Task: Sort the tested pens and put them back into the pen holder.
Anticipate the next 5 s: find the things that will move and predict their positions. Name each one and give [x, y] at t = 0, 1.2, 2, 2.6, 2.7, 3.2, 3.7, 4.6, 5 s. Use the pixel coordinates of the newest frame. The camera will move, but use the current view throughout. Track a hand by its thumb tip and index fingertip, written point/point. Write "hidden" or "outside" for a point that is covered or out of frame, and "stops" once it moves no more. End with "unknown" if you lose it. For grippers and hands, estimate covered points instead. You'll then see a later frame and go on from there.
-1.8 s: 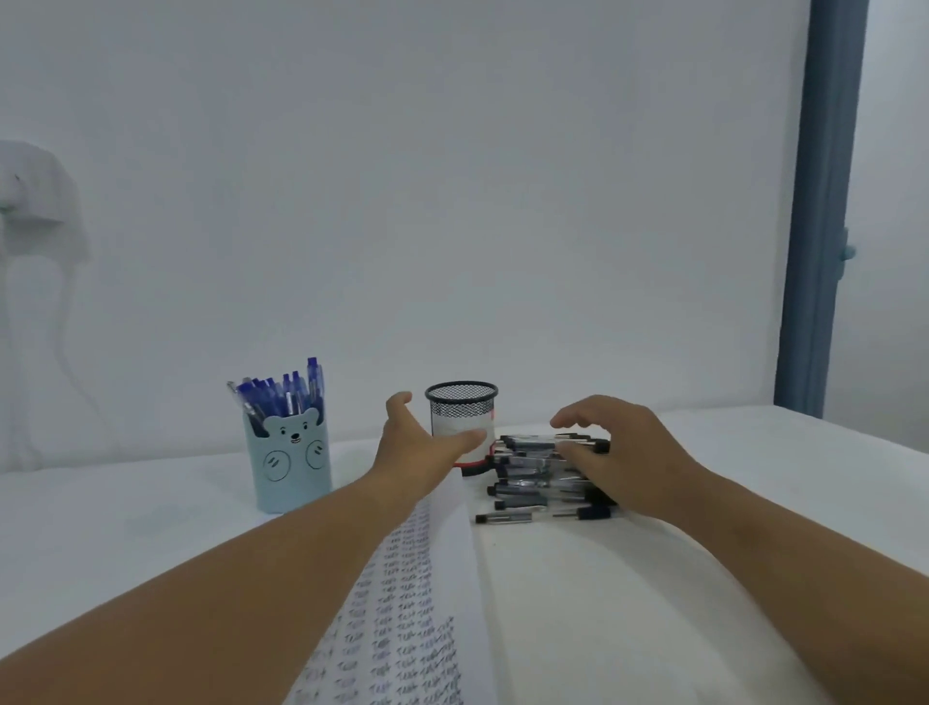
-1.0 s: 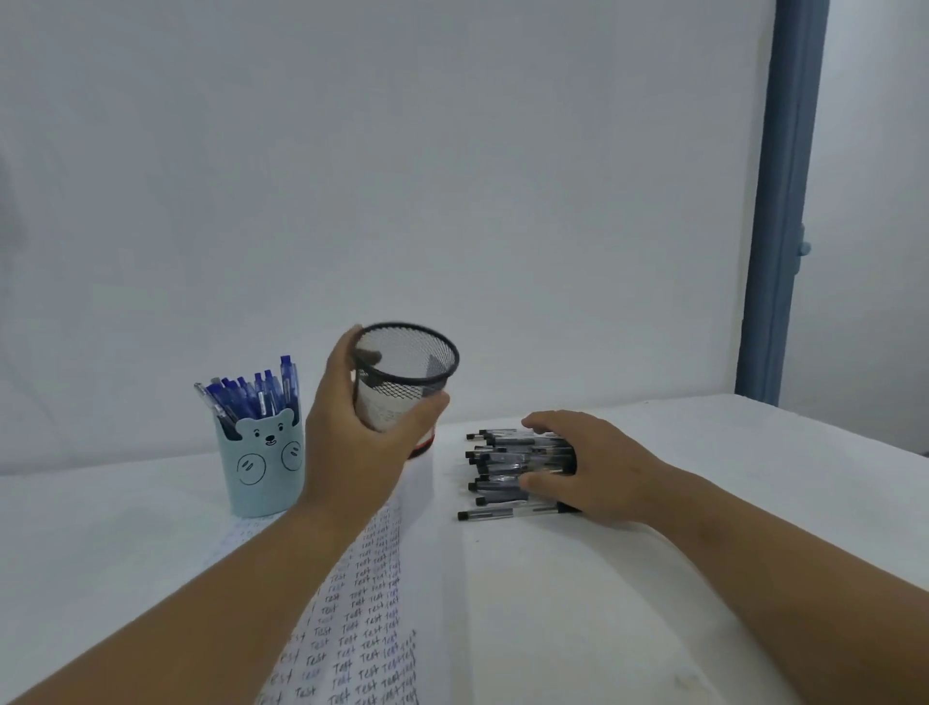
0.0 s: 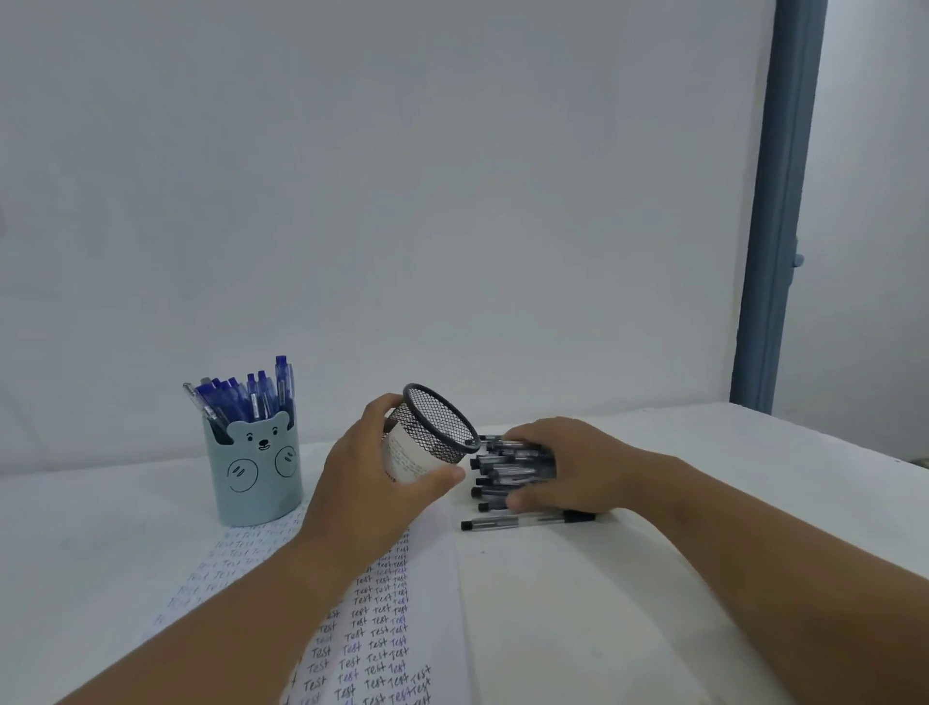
black mesh pen holder: [420, 451] [415, 454] [444, 452] [423, 445] [422, 446] [435, 455] [430, 455] [407, 456] [407, 458]
bunch of black pens: [531, 462] [535, 439] [533, 312] [497, 388] [482, 401] [468, 420] [463, 427] [454, 417] [454, 418]
left hand: [463, 471]/[411, 397] [453, 480]/[402, 398] [486, 482]/[432, 395] [470, 462]/[412, 389] [466, 464]/[411, 390] [480, 486]/[428, 401] [473, 478]/[420, 399] [451, 467]/[396, 404] [452, 468]/[396, 407]
right hand: [504, 502]/[508, 467] [521, 456]/[517, 436] [515, 264]/[517, 272] [466, 376]/[471, 374] [448, 385]/[459, 382] [491, 337]/[473, 362] [465, 386]/[465, 381] [507, 540]/[504, 475] [504, 530]/[513, 491]

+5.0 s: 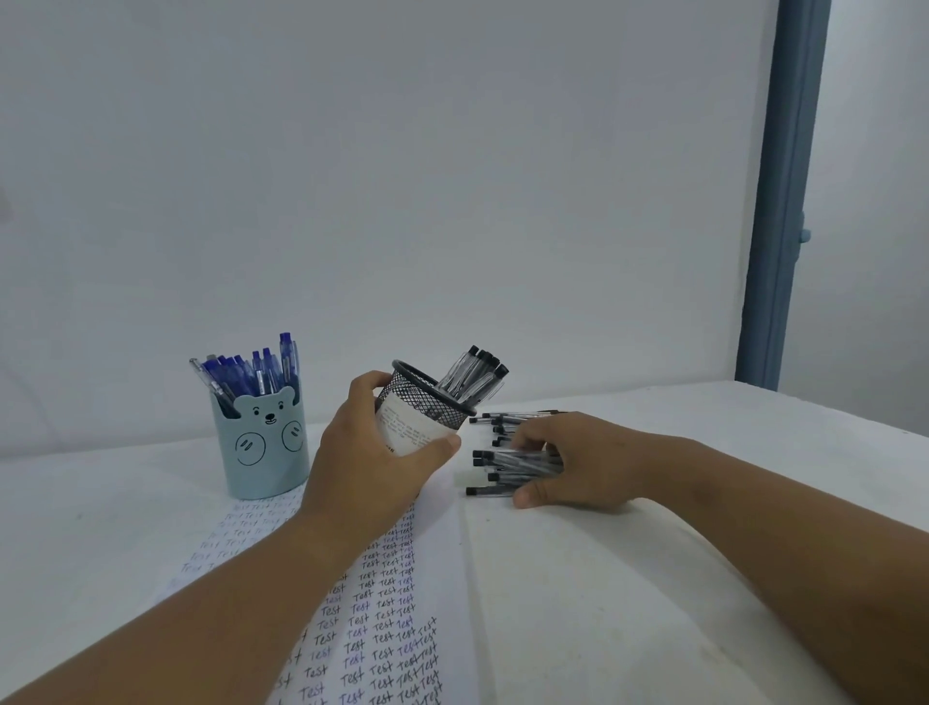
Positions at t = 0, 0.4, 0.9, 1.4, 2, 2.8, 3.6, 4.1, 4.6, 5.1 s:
black mesh pen holder: [412, 429] [407, 428] [402, 426] [405, 427] [426, 428] [437, 423] [421, 421] [426, 425] [433, 428] [437, 427]
bunch of black pens: [534, 467] [536, 463] [557, 405] [557, 412] [612, 324] [457, 305] [477, 350] [455, 370] [459, 377] [466, 374]
left hand: [457, 438]/[401, 379] [454, 436]/[397, 379] [446, 428]/[387, 378] [448, 428]/[388, 377] [474, 441]/[414, 370] [486, 429]/[419, 366] [470, 418]/[399, 364] [470, 426]/[402, 369] [478, 438]/[413, 368] [484, 446]/[424, 371]
right hand: [510, 499]/[518, 463] [509, 501]/[535, 474] [526, 423]/[531, 427] [521, 403]/[522, 407] [576, 291]/[573, 305] [430, 283]/[440, 301] [481, 273]/[501, 303] [513, 270]/[482, 293] [494, 305]/[474, 300] [476, 319]/[463, 311]

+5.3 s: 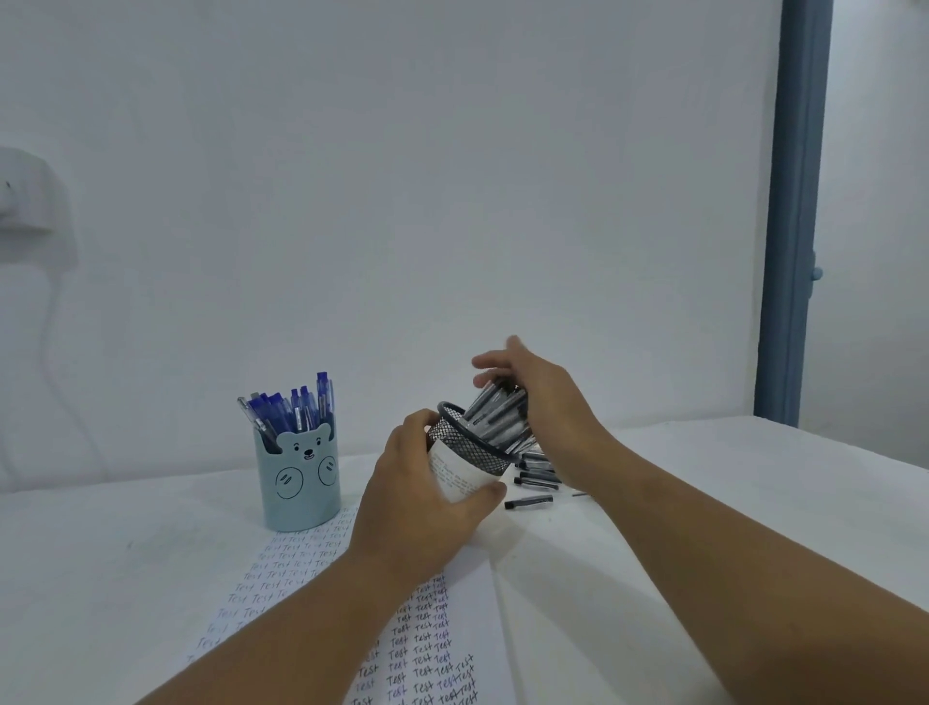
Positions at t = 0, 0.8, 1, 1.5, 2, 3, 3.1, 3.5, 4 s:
bunch of black pens: [567, 481] [567, 481] [567, 481] [561, 490] [559, 485] [510, 344] [504, 349] [494, 363] [481, 398]
left hand: [502, 484]/[445, 412] [490, 472]/[432, 417] [484, 468]/[430, 420] [481, 471]/[427, 422] [485, 472]/[424, 419] [495, 478]/[430, 411] [493, 478]/[430, 412] [496, 480]/[434, 416] [485, 470]/[423, 415]
right hand: [498, 346]/[470, 370] [531, 438]/[529, 412] [530, 499]/[540, 441] [533, 516]/[552, 492] [533, 514]/[563, 499] [502, 327]/[524, 305] [495, 333]/[527, 302] [472, 344]/[520, 296] [494, 335]/[498, 362]

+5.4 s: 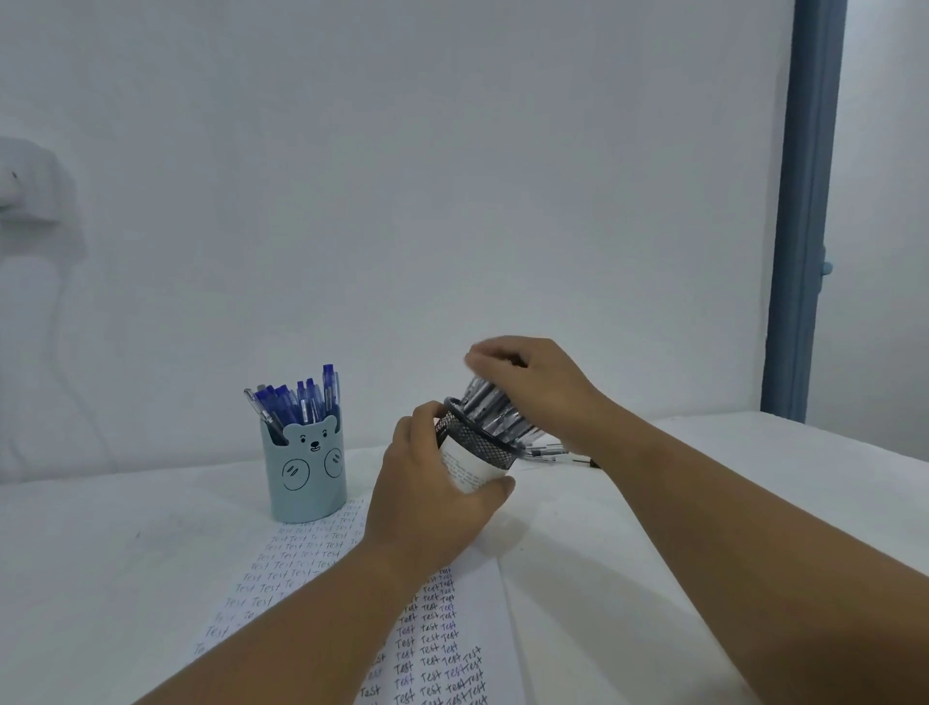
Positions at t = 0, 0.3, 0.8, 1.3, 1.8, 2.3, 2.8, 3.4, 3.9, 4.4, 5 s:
black mesh pen holder: [470, 462] [473, 464] [445, 464] [449, 462] [448, 464] [460, 462] [458, 458] [447, 461] [445, 463] [450, 469] [460, 480]
small bunch of black pens: [560, 455] [560, 455] [560, 455] [553, 454] [559, 433] [507, 257] [416, 309] [398, 347] [400, 370] hidden hidden
left hand: [510, 478]/[453, 406] [514, 479]/[459, 411] [489, 460]/[427, 412] [490, 463]/[432, 412] [493, 466]/[433, 414] [511, 478]/[442, 417] [504, 474]/[433, 412] [497, 470]/[424, 418] [497, 469]/[425, 416] [498, 464]/[428, 413] [514, 471]/[440, 425]
right hand: [472, 354]/[468, 346] [465, 348]/[465, 371] [541, 437]/[538, 399] [543, 457]/[543, 452] [550, 443]/[555, 454] [508, 254]/[530, 233] [490, 328]/[512, 279] [478, 317]/[481, 361] [502, 314]/[476, 340] [418, 372]/[439, 330] [440, 349]/[428, 365]

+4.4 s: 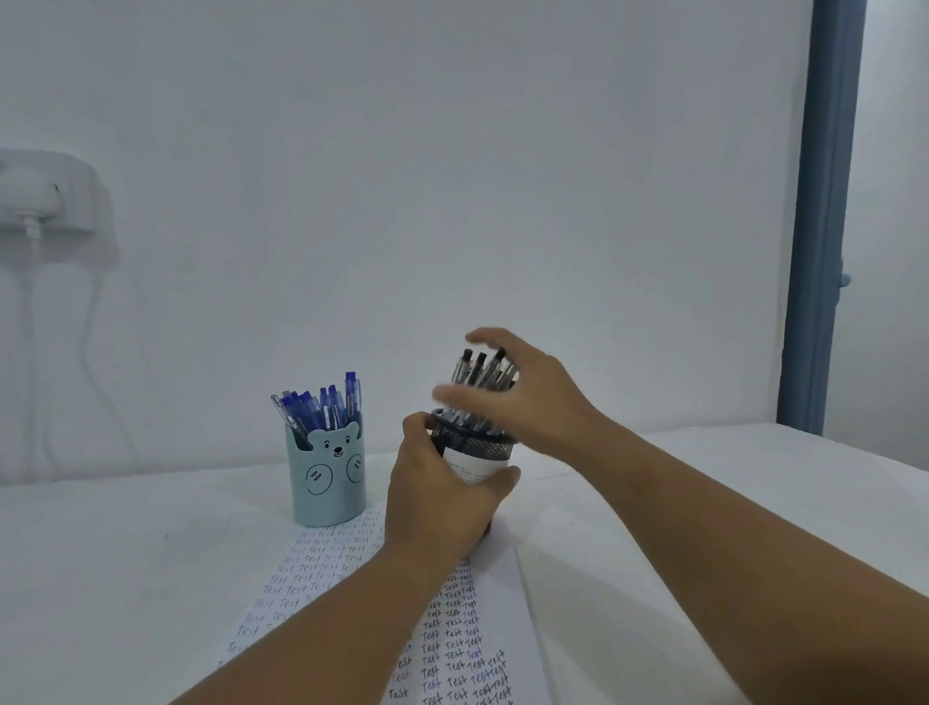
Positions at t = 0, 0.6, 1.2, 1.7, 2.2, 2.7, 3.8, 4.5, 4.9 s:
black mesh pen holder: [470, 477] [481, 488] [488, 499] [495, 502] [496, 500] [501, 500] [456, 474] stops
light blue bear holder with blue pens: [327, 474] [327, 474] [327, 474] [327, 474] [327, 474] [327, 474] [327, 474] [355, 472] [361, 469]
left hand: [518, 473]/[449, 421] [534, 480]/[461, 433] [531, 465]/[458, 432] [547, 473]/[480, 427] [539, 482]/[480, 427] [534, 508]/[490, 446] [333, 455]/[262, 413] [381, 496]/[335, 443] [381, 520]/[341, 449]
right hand: [442, 382]/[462, 340] [462, 359]/[450, 374] [436, 378]/[452, 352] [454, 369]/[467, 351] [460, 376]/[466, 405] [472, 471]/[516, 358] [426, 457]/[483, 386] [450, 533]/[466, 443] [450, 524]/[464, 456]

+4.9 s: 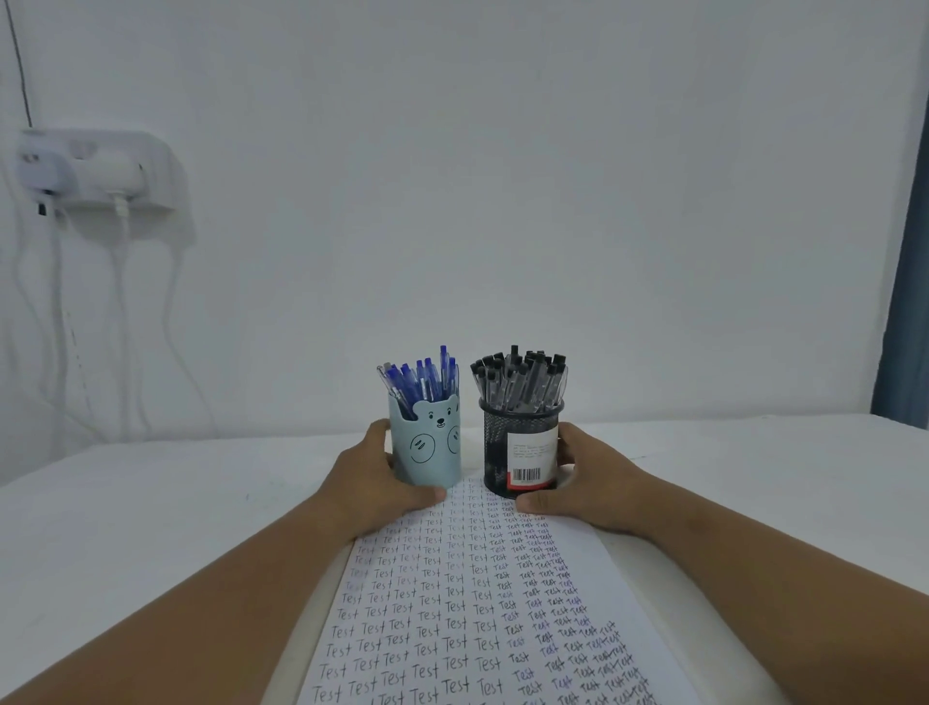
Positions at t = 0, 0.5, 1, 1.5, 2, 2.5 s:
left hand: [445, 494]/[404, 423] [443, 479]/[413, 440] [444, 479]/[413, 444] [444, 482]/[418, 446] [437, 482]/[419, 437] [434, 469]/[412, 433]
right hand: [516, 503]/[527, 435] [521, 479]/[530, 434] [520, 476]/[530, 434] [521, 478]/[528, 437] [512, 479]/[541, 432] [507, 480]/[535, 428]

